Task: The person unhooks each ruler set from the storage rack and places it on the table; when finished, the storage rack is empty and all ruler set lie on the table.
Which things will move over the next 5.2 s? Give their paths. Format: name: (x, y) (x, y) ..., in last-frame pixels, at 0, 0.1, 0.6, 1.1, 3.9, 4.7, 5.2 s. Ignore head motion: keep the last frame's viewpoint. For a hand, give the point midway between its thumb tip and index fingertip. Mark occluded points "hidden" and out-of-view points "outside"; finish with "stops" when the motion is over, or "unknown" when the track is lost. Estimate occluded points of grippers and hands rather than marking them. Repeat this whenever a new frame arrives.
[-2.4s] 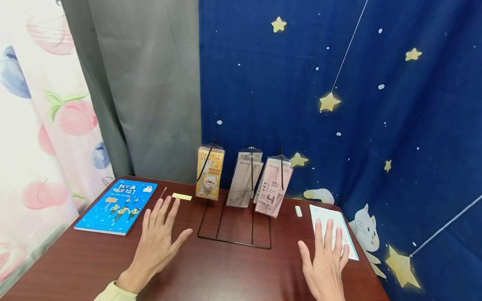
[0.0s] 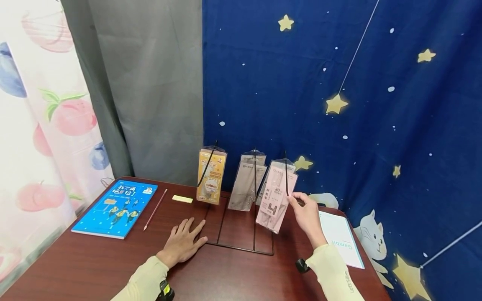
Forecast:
pink ruler set pack: (276, 196) (277, 199) (276, 221) (278, 242) (315, 281) stops
right hand: (285, 197) (284, 199) (284, 216) (287, 236) (333, 281) (302, 203) (287, 184)

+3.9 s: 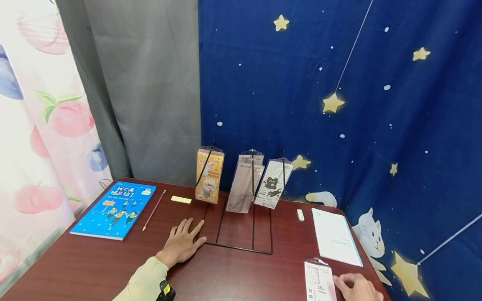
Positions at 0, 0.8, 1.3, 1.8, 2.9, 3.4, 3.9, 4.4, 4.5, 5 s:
white ruler set pack with black cats: (273, 184) (273, 184) (273, 184) (272, 186) (274, 215) (275, 236) (278, 259) (280, 272) (282, 275) (287, 282)
right hand: (332, 279) (300, 202) (285, 183) (283, 185) (287, 209) (290, 229) (291, 252) (293, 269) (295, 274) (299, 289)

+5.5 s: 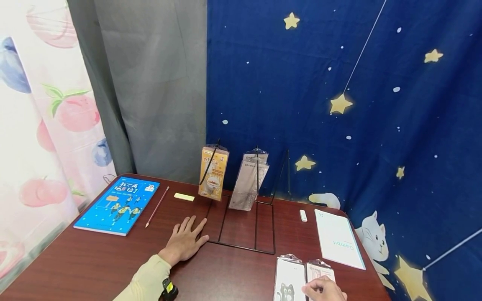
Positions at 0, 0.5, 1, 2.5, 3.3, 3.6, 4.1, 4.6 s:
plain grey ruler set pack: (248, 187) (248, 187) (248, 187) (247, 187) (249, 195) (247, 203) (248, 218) (249, 232)
right hand: (299, 291) (299, 293) (303, 278) (257, 185) (256, 192) (256, 201) (257, 216) (257, 229)

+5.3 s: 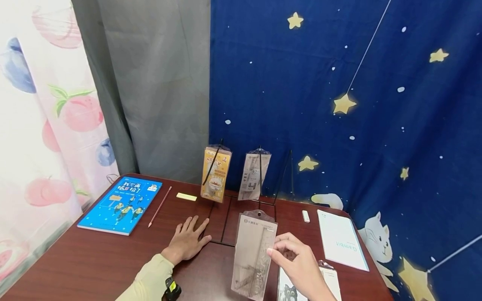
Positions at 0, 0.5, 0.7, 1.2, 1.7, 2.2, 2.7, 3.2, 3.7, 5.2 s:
plain grey ruler set pack: (254, 256) (261, 271) (261, 274) (260, 283) (260, 285) stops
grey ruler set pack marked 20cm and 4: (255, 176) (255, 176) (255, 176) (255, 176) (255, 176) (255, 176) (255, 176) (255, 176) (255, 176) (255, 188)
right hand: (264, 253) (268, 272) (270, 277) (272, 287) (267, 288) (266, 289) (267, 280) (269, 234) (266, 194) (260, 183)

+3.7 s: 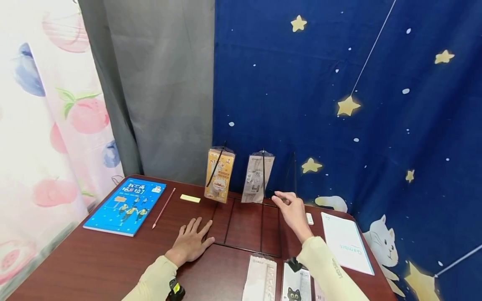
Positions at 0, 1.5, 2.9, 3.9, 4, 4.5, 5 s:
grey ruler set pack marked 20cm and 4: (258, 178) (258, 190) (253, 227) (248, 254) (244, 260) (233, 272) (226, 277)
right hand: (269, 196) (263, 185) (262, 219) (258, 246) (253, 252) (242, 263) (234, 274)

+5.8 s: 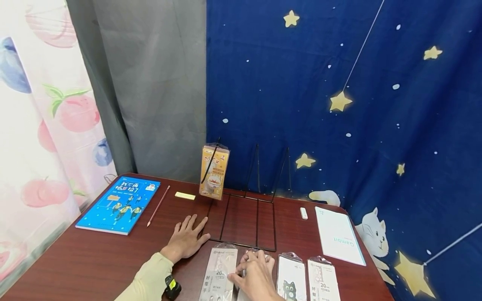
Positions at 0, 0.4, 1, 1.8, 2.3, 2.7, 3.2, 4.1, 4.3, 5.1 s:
yellow cartoon ruler set pack: (215, 172) (215, 172) (215, 172) (215, 172) (215, 172) (215, 172) (215, 172) (215, 174) (215, 177) (210, 194)
right hand: (225, 279) (226, 281) (248, 248) (270, 238) stops

